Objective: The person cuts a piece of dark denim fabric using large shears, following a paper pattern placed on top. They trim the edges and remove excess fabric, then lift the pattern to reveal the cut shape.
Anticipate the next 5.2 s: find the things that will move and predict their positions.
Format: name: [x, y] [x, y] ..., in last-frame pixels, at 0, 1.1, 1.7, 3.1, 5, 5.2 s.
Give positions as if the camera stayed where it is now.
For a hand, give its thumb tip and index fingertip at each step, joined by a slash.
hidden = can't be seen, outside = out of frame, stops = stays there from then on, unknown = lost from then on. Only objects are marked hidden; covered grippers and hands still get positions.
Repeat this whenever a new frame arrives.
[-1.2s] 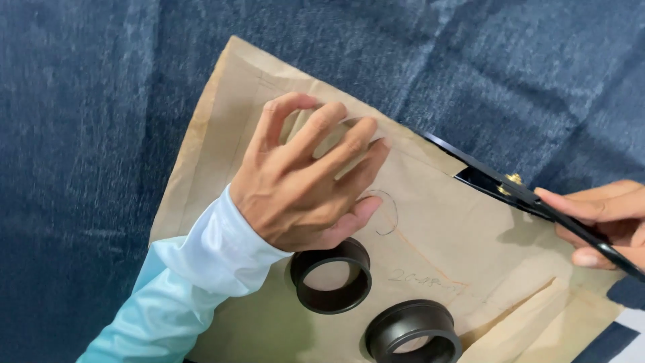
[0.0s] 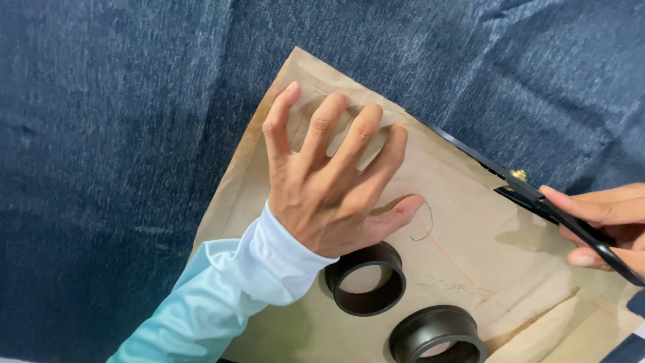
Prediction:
large black shears: [532, 195] [491, 174] [471, 170] [456, 153] hidden hidden
left hand: [422, 187]/[393, 134] [399, 141]/[367, 135] [387, 132]/[371, 134] [380, 125]/[367, 136] [361, 148]/[344, 111] unknown
right hand: [569, 259]/[546, 189] [531, 236]/[504, 168] [508, 231]/[487, 168] [501, 219]/[476, 146] outside outside

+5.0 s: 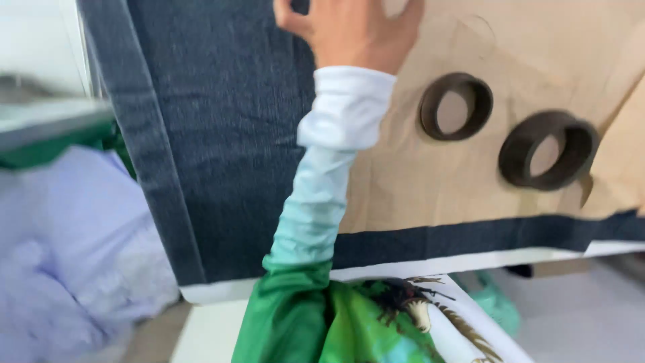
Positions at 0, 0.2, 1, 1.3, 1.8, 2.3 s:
large black shears: hidden hidden [363, 345] [343, 326] [325, 316] [324, 310]
right hand: [629, 239]/[607, 233] [574, 290]/[569, 329] outside/[366, 349] outside/[345, 326] [317, 358]/[331, 314] [314, 352]/[330, 310]

